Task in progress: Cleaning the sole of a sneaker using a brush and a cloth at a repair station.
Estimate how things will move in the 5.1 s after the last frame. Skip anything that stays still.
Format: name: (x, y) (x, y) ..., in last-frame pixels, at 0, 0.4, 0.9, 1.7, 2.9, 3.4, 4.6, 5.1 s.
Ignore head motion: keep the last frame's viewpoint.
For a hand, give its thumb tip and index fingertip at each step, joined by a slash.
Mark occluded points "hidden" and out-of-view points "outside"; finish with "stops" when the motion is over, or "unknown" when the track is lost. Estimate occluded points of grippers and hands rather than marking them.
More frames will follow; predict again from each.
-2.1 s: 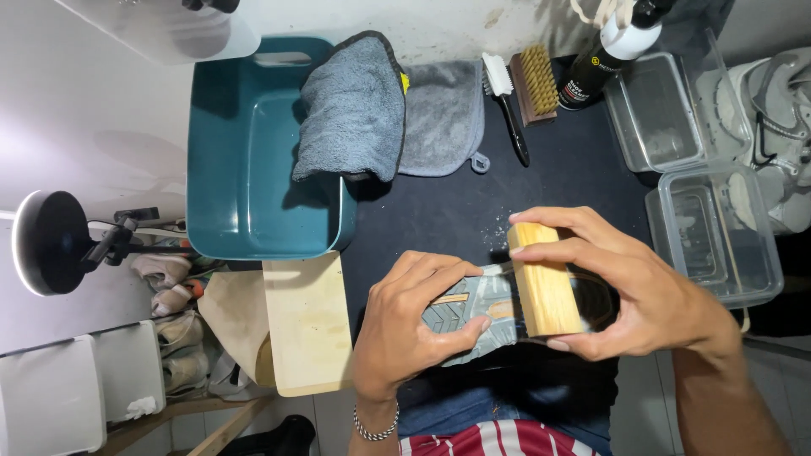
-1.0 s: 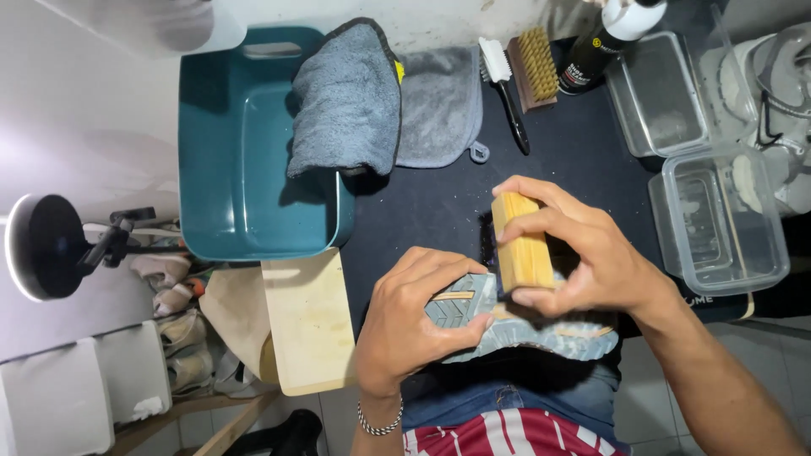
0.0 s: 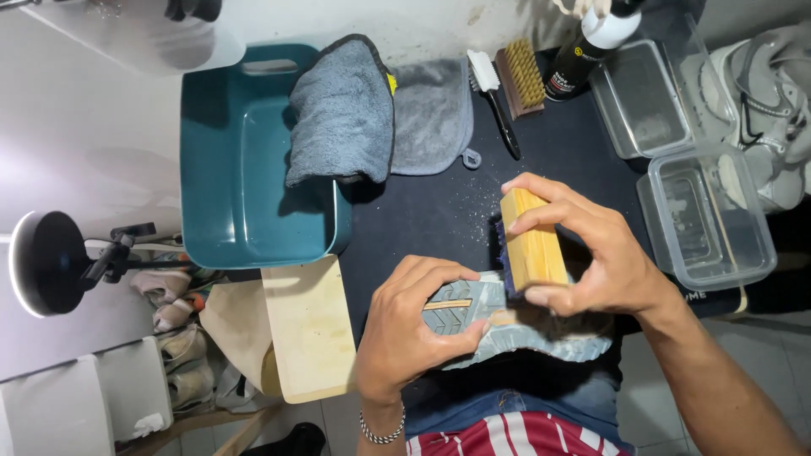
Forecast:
gray sneaker with orange sole accents: (507, 319) (511, 321) (504, 317) (504, 317) (499, 319) (494, 322) (490, 322) (480, 320)
wooden brush with blue bristles: (532, 243) (538, 225) (539, 260) (535, 255) (527, 255) (525, 266) (523, 268) (517, 278)
left hand: (484, 319)/(474, 283) (484, 323)/(474, 287) (476, 296)/(475, 275) (481, 291)/(477, 279) (479, 292)/(476, 281) (477, 289)/(475, 279) (466, 292)/(473, 283) (461, 287)/(461, 274)
right hand: (523, 292)/(515, 231) (527, 267)/(525, 212) (526, 316)/(523, 257) (518, 307)/(520, 250) (511, 305)/(512, 251) (504, 312)/(512, 262) (495, 318)/(510, 260) (487, 330)/(502, 271)

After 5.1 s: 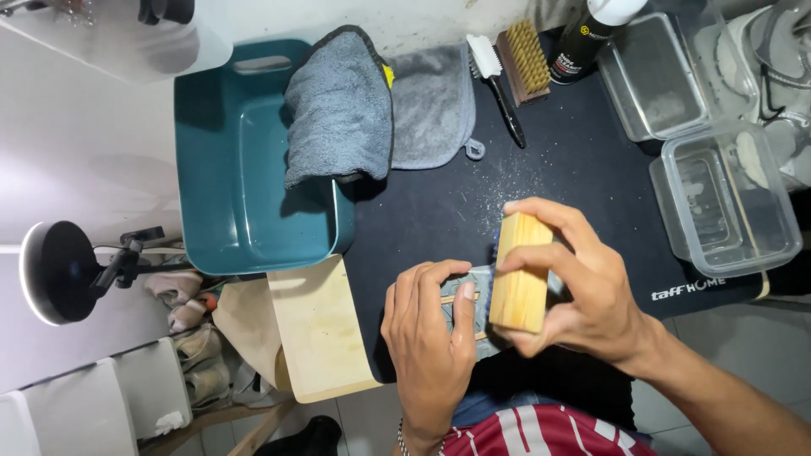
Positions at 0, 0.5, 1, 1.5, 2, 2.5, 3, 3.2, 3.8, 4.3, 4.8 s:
gray sneaker with orange sole accents: (484, 317) (484, 313) (481, 300) (486, 302) (509, 311) (518, 310) (506, 307) (521, 308) (499, 313) (493, 315) (483, 311)
wooden brush with blue bristles: (521, 272) (520, 274) (509, 331) (519, 320) (554, 323) (563, 311) (543, 324) (552, 232) (530, 265) (527, 285) (512, 318)
left hand: (463, 283)/(463, 270) (463, 285)/(458, 276) (463, 283)/(457, 274) (463, 283)/(457, 281) (480, 284)/(472, 276) (485, 286)/(478, 273) (483, 284)/(478, 276) (483, 284)/(478, 276) (480, 282)/(476, 276) (479, 283)/(477, 278) (469, 285)/(475, 278)
right hand: (492, 327)/(506, 265) (494, 320)/(508, 263) (504, 406)/(490, 327) (502, 377)/(503, 317) (543, 385)/(534, 320) (549, 366)/(545, 309) (525, 381)/(523, 322) (531, 281)/(541, 224) (508, 326)/(516, 260) (501, 340)/(509, 281) (490, 370)/(496, 316)

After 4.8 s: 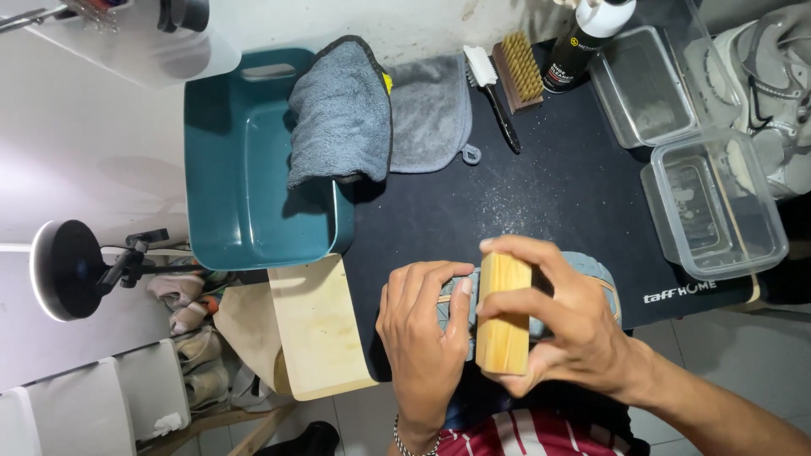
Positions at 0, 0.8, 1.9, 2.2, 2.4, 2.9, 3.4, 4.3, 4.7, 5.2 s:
gray sneaker with orange sole accents: (475, 307) (488, 315) (506, 305) (492, 301) (505, 303) (497, 296) (507, 296) (506, 297) (496, 301) (494, 302)
wooden brush with blue bristles: (503, 313) (522, 258) (554, 294) (532, 341) (544, 242) (542, 288) (560, 233) (561, 244) (526, 260) (525, 258)
left hand: (462, 282)/(468, 275) (459, 282)/(451, 273) (458, 277)/(449, 270) (455, 273)/(449, 265) (456, 274)/(451, 266) (457, 267)/(450, 256) (456, 268)/(448, 261) (455, 268)/(447, 262) stops
right hand: (481, 363)/(487, 311) (494, 308)/(513, 248) (568, 373)/(538, 293) (528, 406)/(512, 342) (521, 294)/(533, 239) (560, 368)/(526, 290) (541, 275)/(547, 232) (539, 287)/(548, 244) (517, 318)/(509, 267) (510, 295)/(506, 264)

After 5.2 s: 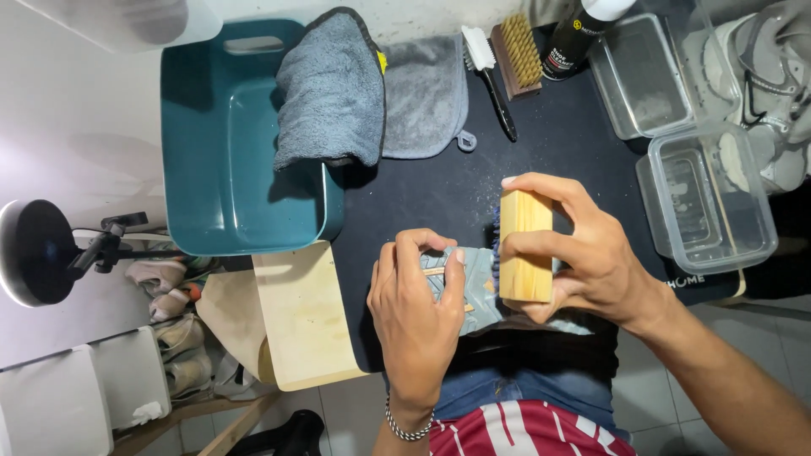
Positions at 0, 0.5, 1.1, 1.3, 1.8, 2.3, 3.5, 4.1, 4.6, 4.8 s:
gray sneaker with orange sole accents: (490, 290) (494, 292) (472, 289) (483, 298) (498, 296) (512, 298) (481, 304) (512, 301) (499, 282) (498, 278)
wooden brush with blue bristles: (525, 246) (535, 230) (504, 310) (511, 244) (515, 226) (544, 199) (511, 254) (573, 199) (607, 233) (589, 257)
left hand: (451, 256)/(439, 252) (452, 259)/(441, 258) (452, 260)/(440, 257) (455, 260)/(439, 267) (456, 262)/(438, 272) (456, 266)/(440, 275) (454, 270)/(440, 279) (454, 274)/(438, 284) (428, 285)/(421, 297) (424, 287)/(423, 295)
right hand: (507, 284)/(505, 251) (508, 281)/(519, 232) (510, 395)/(481, 312) (488, 293)/(494, 250) (493, 273)/(500, 229) (527, 239)/(538, 192) (487, 305)/(497, 256) (569, 234)/(572, 184) (586, 286)/(620, 227) (556, 307)/(596, 249)

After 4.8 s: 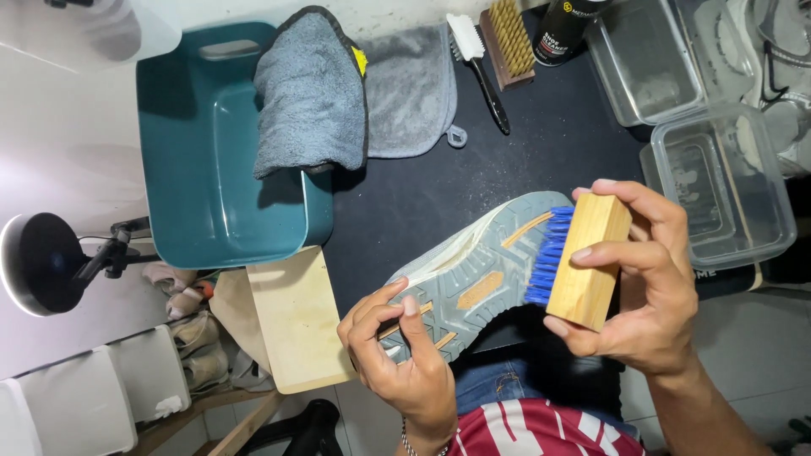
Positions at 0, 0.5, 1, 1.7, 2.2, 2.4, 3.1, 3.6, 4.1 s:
gray sneaker with orange sole accents: (480, 288) (474, 285) (477, 284) (466, 270) (470, 266) (475, 269) (459, 271) (464, 283) (469, 281)
wooden brush with blue bristles: (580, 260) (559, 190) (586, 139) (589, 108) (567, 118) (566, 111) (563, 126) (563, 114) (563, 114)
small gray cloth with hanging loop: (409, 92) (409, 92) (409, 92) (409, 92) (409, 92) (409, 92) (409, 92) (406, 96) (447, 76)
left hand: (404, 300)/(403, 308) (406, 294)/(402, 300) (501, 343)/(401, 267) (466, 310)/(385, 286) (459, 341)/(368, 277) (472, 368)/(378, 281) (459, 345)/(365, 275) (452, 366)/(376, 292) (455, 365)/(384, 297)
right hand: (542, 317)/(580, 257) (511, 227)/(546, 177) (666, 100)/(566, 124) (583, 115)/(579, 124) (586, 123)/(589, 108) (593, 118)/(586, 97) (584, 133)/(578, 103) (406, 102)/(459, 40) (469, 49)/(441, 30)

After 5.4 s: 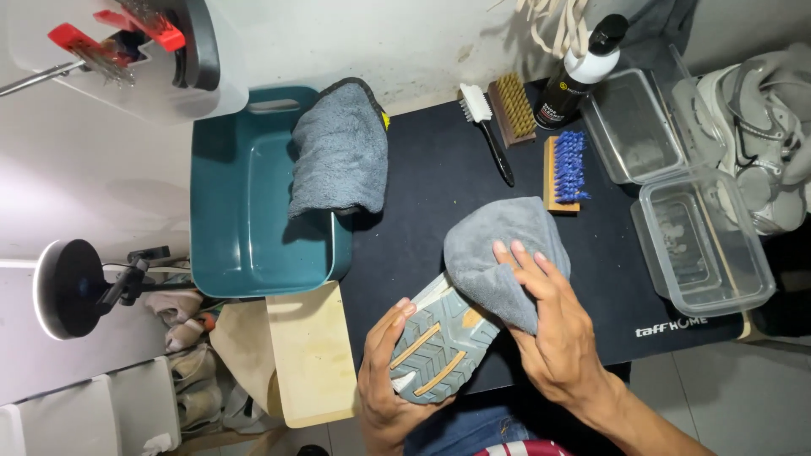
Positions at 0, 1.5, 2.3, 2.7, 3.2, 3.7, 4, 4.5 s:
gray sneaker with orange sole accents: (466, 317) (455, 307) (458, 295) (468, 297) (421, 338) (438, 307) (464, 292) (459, 297)
small gray cloth with hanging loop: (504, 257) (507, 249) (551, 299) (562, 236) (476, 266) (507, 288) (626, 260) (521, 260)
left hand: (462, 390)/(400, 319) (467, 369)/(380, 329) (469, 367)/(370, 333) (468, 378)/(373, 330) (461, 376)/(356, 331) (467, 369)/(353, 333) (463, 363)/(351, 330) (466, 367)/(355, 336)
right hand: (509, 307)/(509, 272) (500, 302)/(498, 272) (623, 320)/(617, 289) (566, 278)/(606, 226) (466, 338)/(449, 318) (553, 340)/(534, 339) (677, 270)/(692, 231) (512, 320)/(513, 299)

